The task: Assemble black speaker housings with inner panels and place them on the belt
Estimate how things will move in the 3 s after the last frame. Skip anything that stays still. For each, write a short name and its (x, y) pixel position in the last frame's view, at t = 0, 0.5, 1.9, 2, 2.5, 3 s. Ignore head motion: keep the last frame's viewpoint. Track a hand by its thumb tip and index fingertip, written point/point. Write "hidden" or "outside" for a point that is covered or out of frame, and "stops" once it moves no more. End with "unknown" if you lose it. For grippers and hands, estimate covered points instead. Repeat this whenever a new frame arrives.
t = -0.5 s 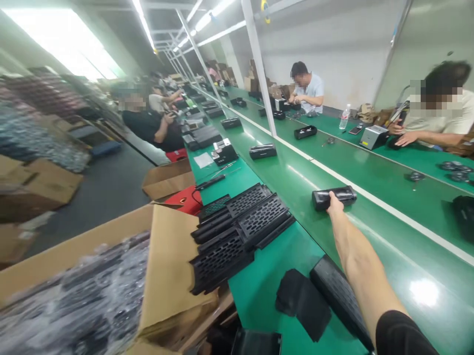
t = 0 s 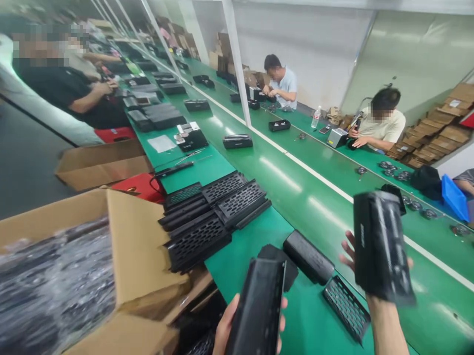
black speaker housing: (381, 247) hidden outside outside outside outside

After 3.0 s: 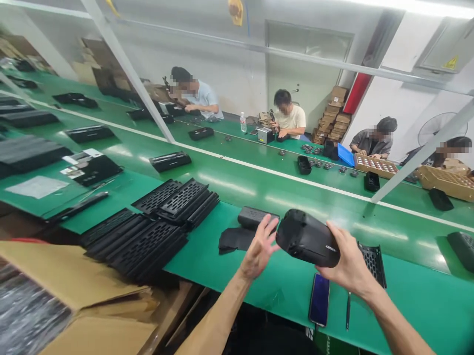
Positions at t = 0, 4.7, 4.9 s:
left hand: (273, 244)/(281, 217) (219, 353)/outside (223, 344)/(224, 345)
right hand: (317, 259)/(319, 220) (236, 314)/(237, 313) (241, 316)/(243, 315)

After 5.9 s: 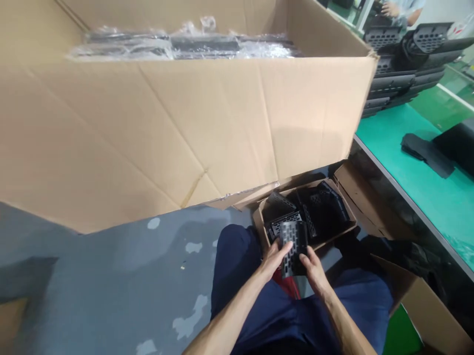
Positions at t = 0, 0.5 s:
small stack of black perforated panels: (292, 247) (250, 253)
left hand: (288, 242)/(285, 238) (249, 245)/(257, 245)
right hand: (303, 250)/(299, 245) (279, 217)/(280, 215)

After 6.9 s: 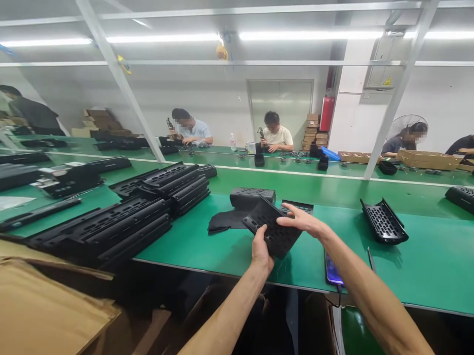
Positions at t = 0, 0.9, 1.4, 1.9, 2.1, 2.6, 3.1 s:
small stack of black perforated panels: (273, 228) (298, 200) (294, 203) (265, 216) hidden hidden hidden
right hand: (276, 221)/(281, 205) (307, 197)/(311, 192) (307, 195)/(316, 190) (221, 343)/(223, 343) outside outside outside

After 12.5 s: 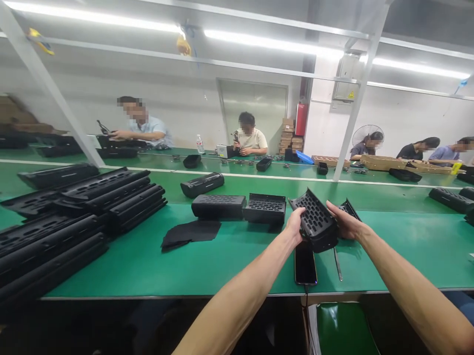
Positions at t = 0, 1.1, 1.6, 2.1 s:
thick stack of black perforated panels: (316, 220) (314, 217) (314, 216) (291, 228)
right hand: (324, 202)/(311, 216) (321, 242)/(326, 218) (323, 240)/(326, 221) (274, 348)/(279, 331)

